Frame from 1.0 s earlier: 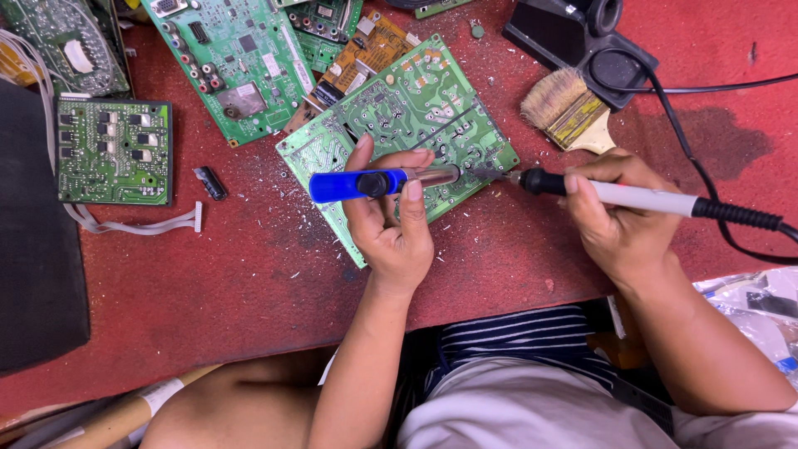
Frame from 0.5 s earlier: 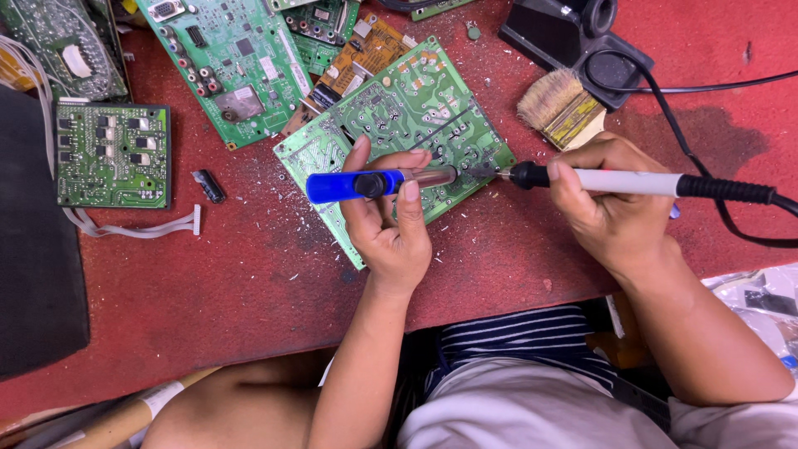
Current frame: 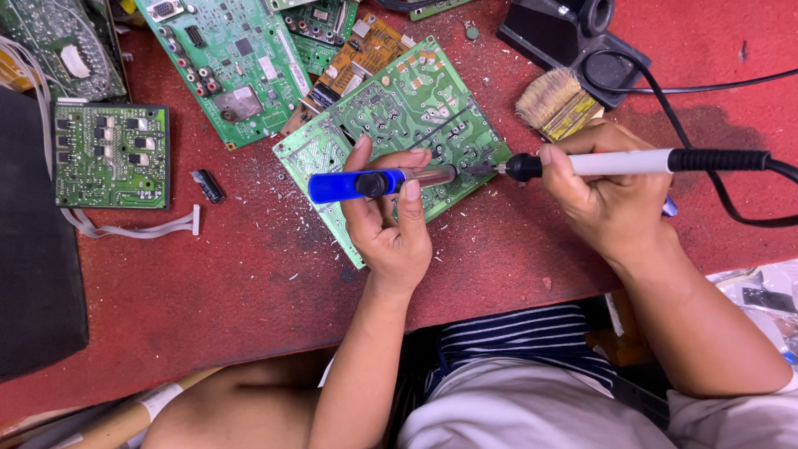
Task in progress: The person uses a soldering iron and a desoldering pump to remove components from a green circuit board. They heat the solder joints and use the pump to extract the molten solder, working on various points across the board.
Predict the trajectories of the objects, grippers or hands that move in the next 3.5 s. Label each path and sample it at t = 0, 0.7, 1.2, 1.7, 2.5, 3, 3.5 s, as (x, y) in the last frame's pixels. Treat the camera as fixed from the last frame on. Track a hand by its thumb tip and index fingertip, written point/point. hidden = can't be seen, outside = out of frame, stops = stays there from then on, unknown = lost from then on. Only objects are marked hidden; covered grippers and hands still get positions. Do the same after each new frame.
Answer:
white and black soldering iron: (596, 163) (585, 155) (596, 180) (605, 176) (620, 154) (614, 126) (621, 134)
right hand: (546, 146)/(556, 163) (536, 127)/(555, 164) (545, 150)/(562, 181) (549, 174)/(553, 163) (568, 173)/(558, 146) (568, 123)/(546, 130) (578, 126)/(575, 133)

